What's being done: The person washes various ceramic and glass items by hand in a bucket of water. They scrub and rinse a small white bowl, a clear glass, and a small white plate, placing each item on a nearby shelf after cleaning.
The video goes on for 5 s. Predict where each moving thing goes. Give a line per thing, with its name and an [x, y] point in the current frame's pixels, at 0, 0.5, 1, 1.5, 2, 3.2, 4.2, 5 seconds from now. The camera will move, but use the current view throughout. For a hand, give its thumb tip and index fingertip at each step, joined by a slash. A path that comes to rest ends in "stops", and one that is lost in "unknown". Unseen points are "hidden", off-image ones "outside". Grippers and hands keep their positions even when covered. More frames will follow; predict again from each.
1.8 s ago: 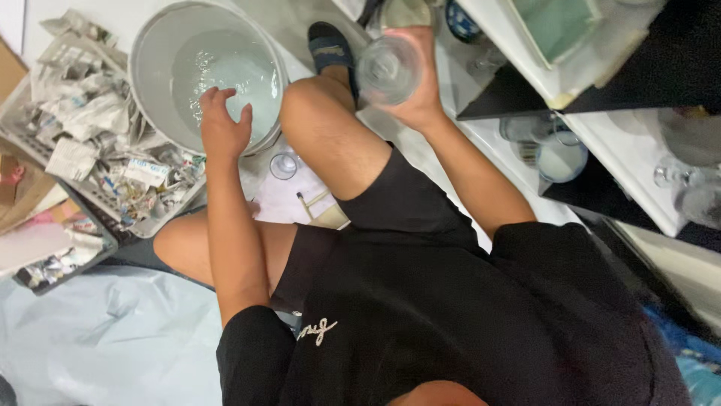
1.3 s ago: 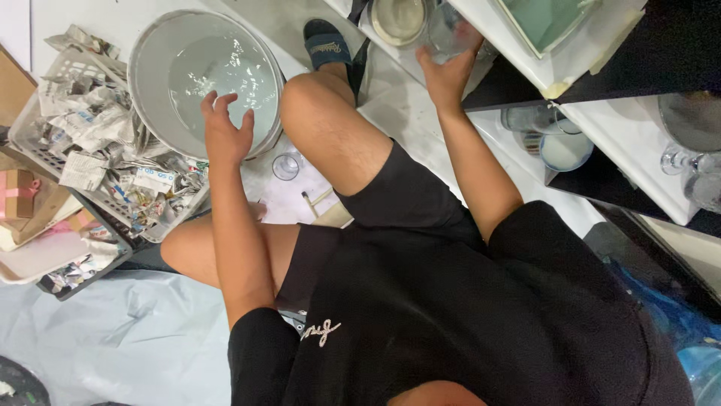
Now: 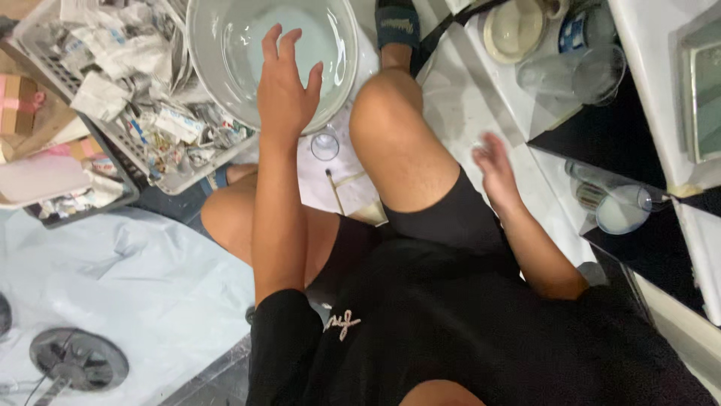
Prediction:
small clear glass with red mark: hidden hidden hidden [311, 26] [217, 74] [267, 32] [289, 49] [259, 48]
left hand: [317, 67]/[294, 32] [316, 38]/[299, 2] [322, 49]/[303, 14] [309, 100]/[270, 57] [217, 73]/[220, 66] [292, 42]/[266, 41] [302, 37]/[279, 48] [292, 46]/[243, 32]
right hand: [475, 148]/[496, 126] outside outside [332, 48]/[332, 42] [272, 141]/[239, 138] [266, 50]/[250, 10] [281, 34]/[267, 7] [274, 43]/[247, 45]

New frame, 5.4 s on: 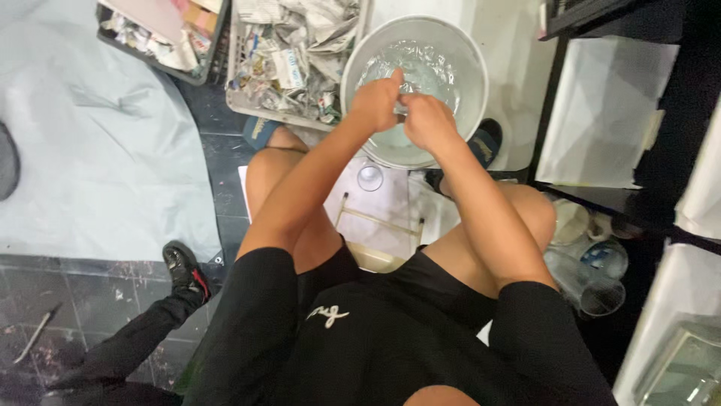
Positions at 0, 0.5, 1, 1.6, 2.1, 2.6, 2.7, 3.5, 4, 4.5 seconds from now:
small clear glass with red mark: [402, 96] [410, 97] [412, 98] [406, 92] [396, 94] [388, 99] [391, 99] [381, 103] stops
left hand: [398, 118]/[393, 83] [400, 115]/[411, 78] [406, 105]/[420, 68] [406, 107]/[413, 74] [398, 117]/[400, 85] [386, 125]/[383, 99] [390, 123]/[386, 102] [394, 110]/[371, 86] [402, 103]/[377, 94] [398, 105]/[372, 84]
right hand: [415, 114]/[401, 97] [411, 124]/[401, 117] [413, 112]/[406, 102] [440, 113]/[413, 101] [449, 102]/[444, 78] [447, 99]/[447, 79] [445, 98]/[447, 81] [454, 99]/[452, 74] stops

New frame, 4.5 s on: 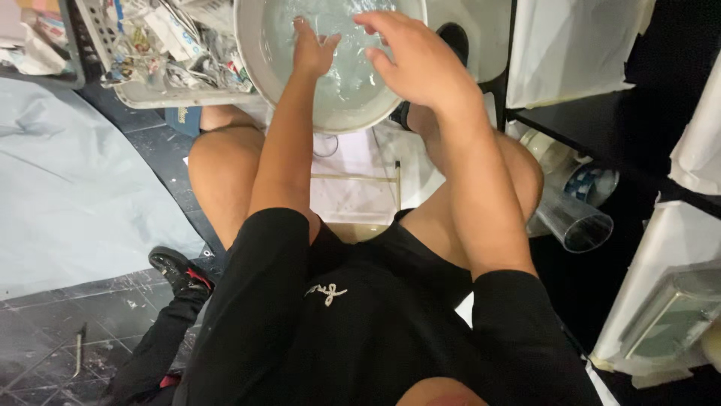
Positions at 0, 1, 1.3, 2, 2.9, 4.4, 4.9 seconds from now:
small clear glass with red mark: [319, 32] [328, 30] [329, 31] [325, 50] [331, 54] [323, 73] [329, 63]
left hand: [337, 35]/[297, 15] [350, 37]/[319, 23] [347, 52]/[325, 14] [332, 75]/[310, 22] [322, 73]/[313, 41] [322, 91]/[317, 47] [332, 83]/[322, 46]
right hand: [370, 54]/[358, 19] [372, 56]/[358, 21] [374, 48]/[350, 27] [337, 85]/[318, 64] [336, 89]/[323, 76] [348, 103]/[321, 76] [355, 93]/[336, 62]

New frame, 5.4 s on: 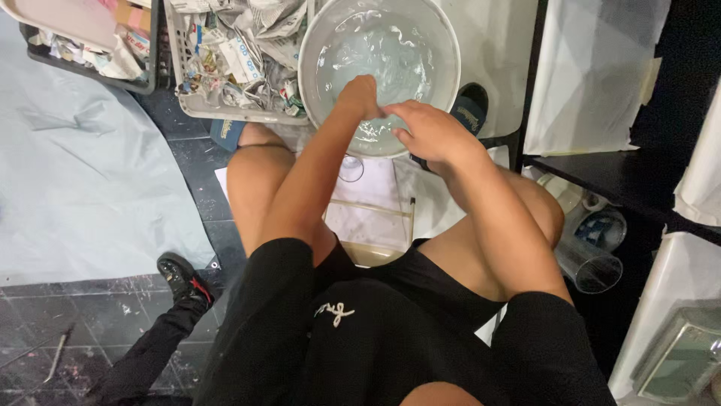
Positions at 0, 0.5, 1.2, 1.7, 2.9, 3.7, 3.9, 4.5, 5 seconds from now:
small clear glass with red mark: [375, 96] [374, 97] [373, 84] [376, 83] [381, 65] [380, 91] [386, 103] [363, 69] [354, 63]
left hand: [382, 118]/[366, 91] [390, 102]/[371, 95] [391, 91]/[371, 81] [393, 86]/[368, 77] [388, 87]/[375, 64] [375, 57]/[397, 73] [387, 72]/[388, 76] [380, 75]/[373, 59] [373, 68]/[349, 55]
right hand: [398, 133]/[387, 109] [402, 128]/[393, 102] [401, 126]/[391, 106] [403, 125]/[391, 105] [407, 119]/[398, 94] [417, 111]/[412, 86] [416, 113]/[411, 87] [414, 113]/[407, 88] [397, 114]/[388, 88]

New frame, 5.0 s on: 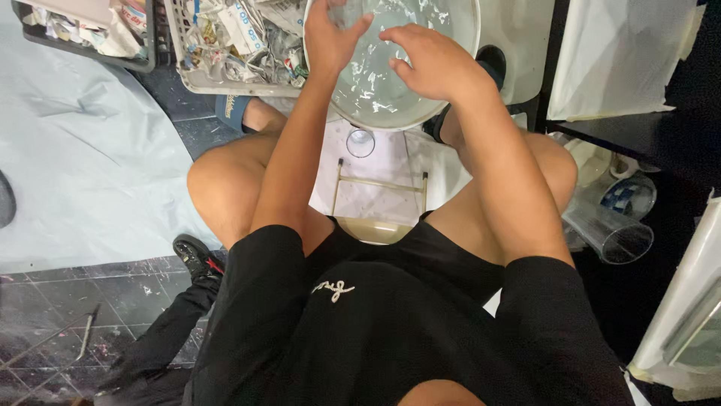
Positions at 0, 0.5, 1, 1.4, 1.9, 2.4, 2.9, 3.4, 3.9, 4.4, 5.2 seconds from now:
small clear glass with red mark: [346, 11] [339, 7] [332, 4] outside [376, 25] [390, 36] outside outside outside outside outside
left hand: [367, 16]/[340, 3] [380, 19]/[359, 1] [352, 2]/outside [359, 17]/outside [401, 46]/outside [402, 56]/[393, 8] [375, 48]/[368, 9] outside outside outside outside
right hand: [393, 64]/[382, 34] [395, 80]/[386, 46] [389, 80]/[382, 40] [390, 129]/[382, 96] [420, 96]/[434, 44] [387, 68]/[398, 16] [392, 27]/outside [394, 33]/outside [388, 33]/outside [373, 30]/outside [367, 27]/outside

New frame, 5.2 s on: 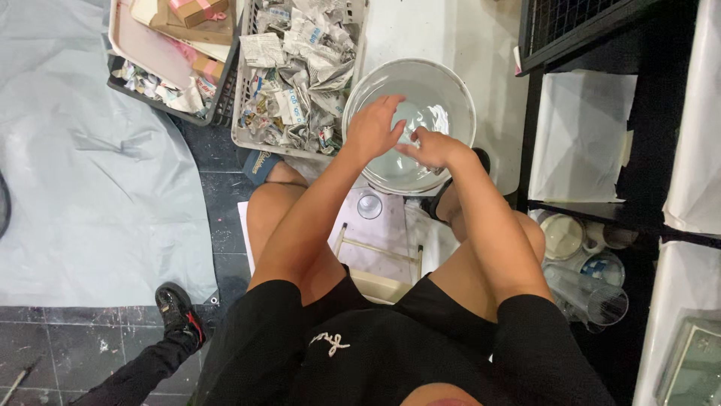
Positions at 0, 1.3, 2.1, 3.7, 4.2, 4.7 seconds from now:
small clear glass with red mark: [410, 138] [411, 130] [411, 139] [421, 167] [425, 157] [416, 132]
left hand: [402, 123]/[403, 98] [407, 133]/[405, 109] [402, 136]/[401, 114] unknown
right hand: [396, 151]/[417, 138] [385, 157]/[392, 144] [410, 164]/[421, 133] [424, 183]/[430, 158] [427, 175]/[432, 151] [408, 132]/[418, 124]

